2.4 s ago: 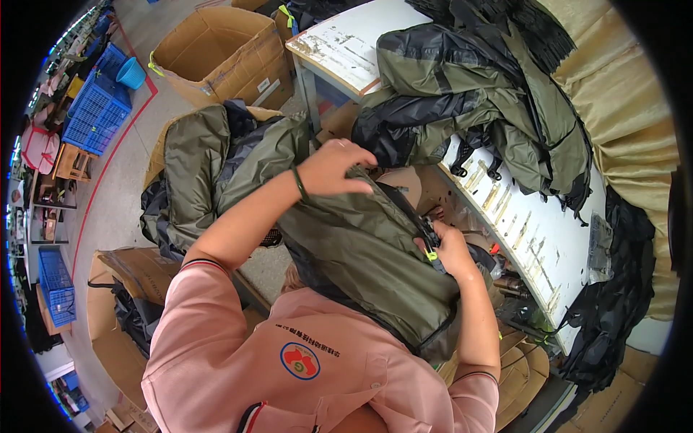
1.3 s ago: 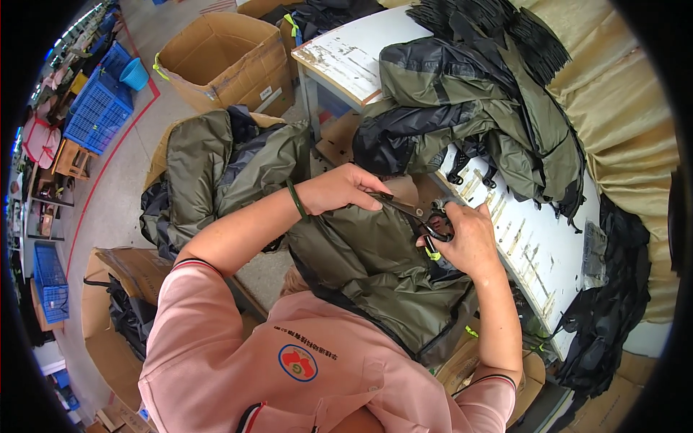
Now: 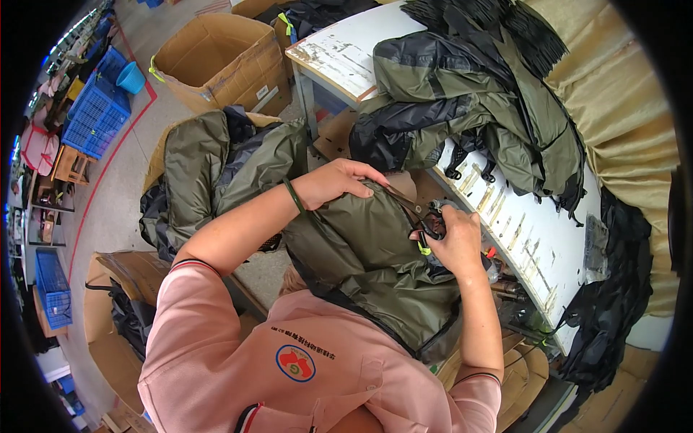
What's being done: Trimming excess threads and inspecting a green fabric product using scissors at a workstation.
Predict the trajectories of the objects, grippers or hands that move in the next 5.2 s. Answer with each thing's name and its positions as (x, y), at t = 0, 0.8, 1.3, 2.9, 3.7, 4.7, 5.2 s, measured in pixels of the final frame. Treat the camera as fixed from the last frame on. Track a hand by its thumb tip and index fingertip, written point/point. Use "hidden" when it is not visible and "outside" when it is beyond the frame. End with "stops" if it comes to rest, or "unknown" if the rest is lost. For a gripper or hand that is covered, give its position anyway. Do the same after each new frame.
black scissors with neon-wrapped handle: (419, 211) (413, 212) (423, 205) hidden (417, 343) (486, 314) (488, 317)
olive green and black fabric bag: (368, 258) (367, 256) (366, 259) (516, 157) (397, 281) (407, 298) (409, 300)
left hand: (371, 196)/(388, 187) (366, 197)/(382, 190) (371, 202)/(386, 190) outside (472, 269)/(475, 255) (460, 298)/(471, 293) (461, 300)/(472, 297)
right hand: (417, 236)/(443, 224) (412, 236)/(433, 224) (406, 225)/(429, 215) unknown

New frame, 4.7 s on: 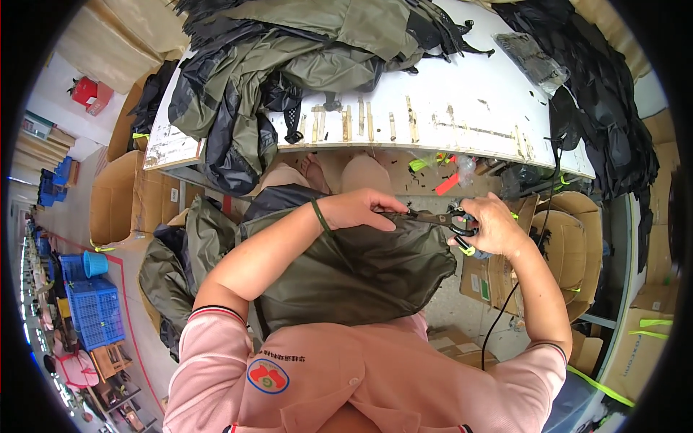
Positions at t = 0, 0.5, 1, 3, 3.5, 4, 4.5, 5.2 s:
black scissors with neon-wrapped handle: (445, 220) (451, 221) (456, 193) (424, 217) (419, 216) (414, 216) (415, 216) (436, 213)
left hand: (393, 230)/(408, 214) (395, 232)/(411, 218) (374, 212)/(375, 195) (370, 231)/(366, 220) (370, 229)/(371, 213) (372, 229)/(374, 212) (374, 229)/(377, 211) (359, 216)/(355, 203)
right hand: (455, 243)/(469, 221) (462, 240)/(477, 224) (441, 217)/(450, 208) (437, 236)/(451, 213) (435, 235)/(448, 211) (434, 235)/(446, 215) (435, 232)/(444, 214) (453, 225)/(453, 208)

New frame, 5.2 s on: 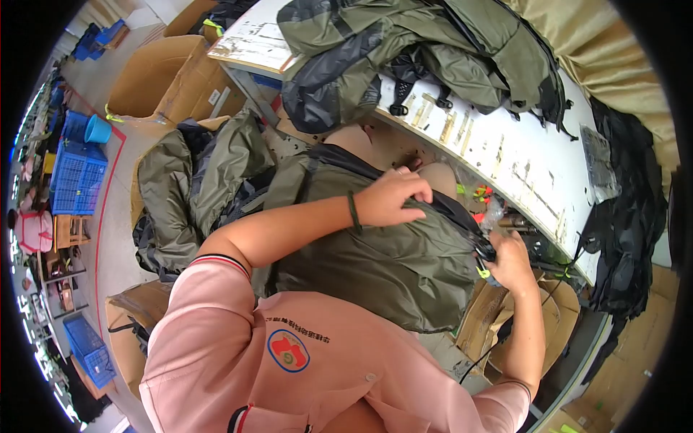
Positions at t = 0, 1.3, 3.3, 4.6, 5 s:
black scissors with neon-wrapped handle: (478, 245) (467, 217) (517, 109) (480, 310) (483, 255)
olive green and black fabric bag: (368, 254) (370, 236) (190, 190) (179, 169) (179, 169)
olive green and black fabric bag: (482, 38) (482, 38) (461, 16) (388, 201) (348, 237)
left hand: (420, 214)/(423, 201) (325, 167)/(331, 164) (130, 255)/(131, 262) (293, 180)/(303, 176) (263, 268)/(265, 254)
right hand: (486, 262)/(494, 249) (453, 228)/(475, 217) (507, 110)/(523, 108) (464, 330)/(470, 320) (462, 277)/(472, 268)

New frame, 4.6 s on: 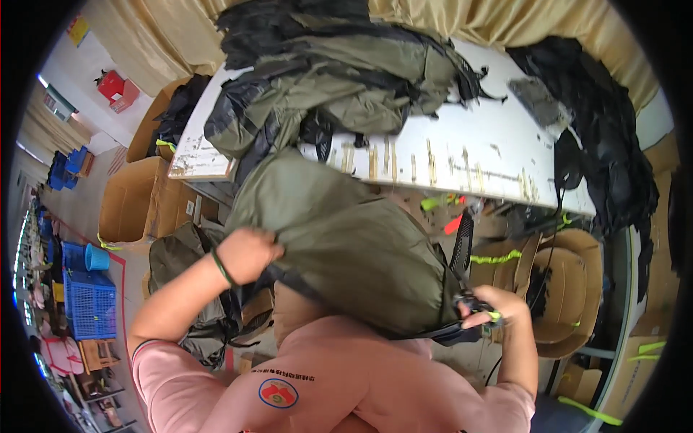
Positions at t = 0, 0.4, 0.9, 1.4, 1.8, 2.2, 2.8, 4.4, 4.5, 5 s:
black scissors with neon-wrapped handle: (472, 304) (456, 255) (434, 223) (344, 235) (328, 237) (327, 238) (325, 238) (310, 237) (311, 225) (265, 153)
olive green and black fabric bag: (346, 249) (334, 291) (322, 292) (311, 294) (305, 296) (304, 296) (299, 298) (285, 299) (285, 299) (283, 268)
left hand: (265, 262)/(271, 256) (269, 339)/(269, 327) (284, 253)/(287, 244) (285, 260)/(287, 245) (286, 261)/(287, 245) (287, 260)/(288, 243) (287, 260)/(290, 236) (265, 265)/(274, 248) (266, 265)/(274, 246) (309, 331)/(310, 318)
right hand: (463, 329)/(468, 317) (445, 283)/(452, 271) (430, 238)/(429, 228) (359, 251)/(369, 226) (342, 253)/(350, 230) (340, 253)/(347, 230) (340, 250)/(344, 233) (323, 254)/(330, 228) (318, 247)/(328, 223) (260, 188)/(270, 179)

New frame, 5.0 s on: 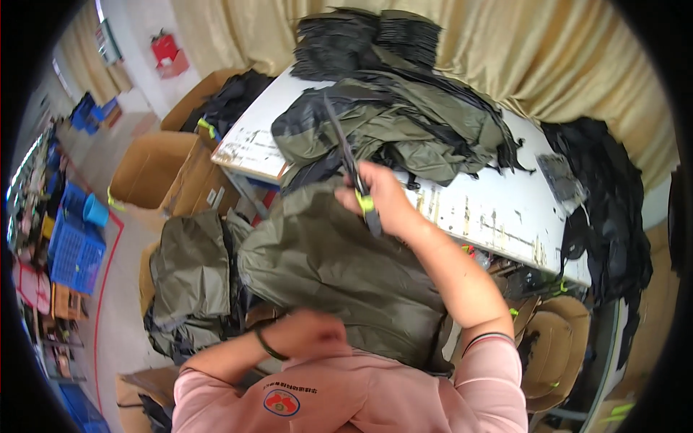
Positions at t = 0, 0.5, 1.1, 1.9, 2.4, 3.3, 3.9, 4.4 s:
black scissors with neon-wrapped handle: (353, 168) (636, 131) (456, 343) (477, 286) (475, 286) (477, 290) (473, 288) (472, 284)
olive green and black fabric bag: (341, 276) (390, 119) (366, 306) (388, 312) (387, 312) (385, 316) stops
left hand: (336, 342)/(339, 330) (211, 206)/(208, 202) (331, 244)/(335, 226) (429, 280)/(446, 269) (426, 283)/(444, 270) (428, 293)/(448, 280) (432, 302)/(451, 292) (450, 305)/(460, 291)
right hand: (340, 198)/(350, 193) (614, 81)/(609, 71) (446, 353)/(454, 350) (486, 305)/(498, 293) (481, 303)/(494, 292) (481, 310)/(493, 298) (488, 304)/(497, 290) (462, 296)/(471, 287)

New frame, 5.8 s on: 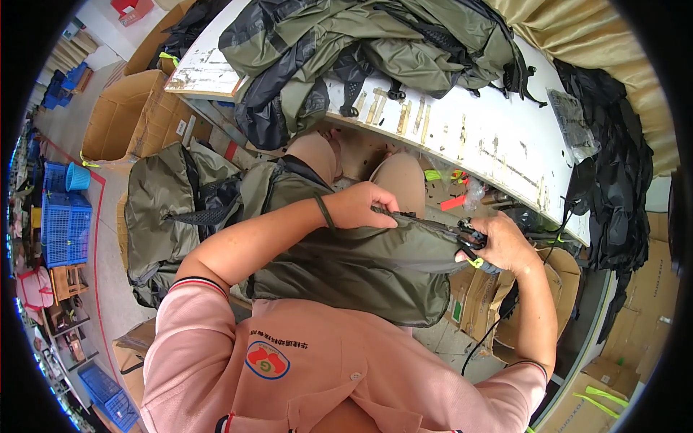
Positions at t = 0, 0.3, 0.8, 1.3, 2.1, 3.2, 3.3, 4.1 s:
black scissors with neon-wrapped handle: (457, 231) (455, 228) (451, 226) (448, 227) (471, 205) (319, 174) (319, 173) (496, 79)
olive green and black fabric bag: (346, 260) (346, 261) (345, 260) (345, 260) (348, 237) (310, 249) (310, 250) (173, 216)
left hand: (393, 228)/(394, 223) (394, 230)/(393, 224) (395, 231)/(397, 223) (396, 231)/(397, 222) (289, 179)/(290, 168) (287, 191)/(287, 178) (287, 191)/(287, 178) (152, 284)/(141, 283)
right hand: (462, 259)/(480, 241) (464, 259)/(480, 240) (459, 255)/(475, 232) (457, 250)/(470, 232) (470, 219)/(483, 213) (339, 190)/(352, 168) (340, 190)/(354, 168) (481, 79)/(495, 83)

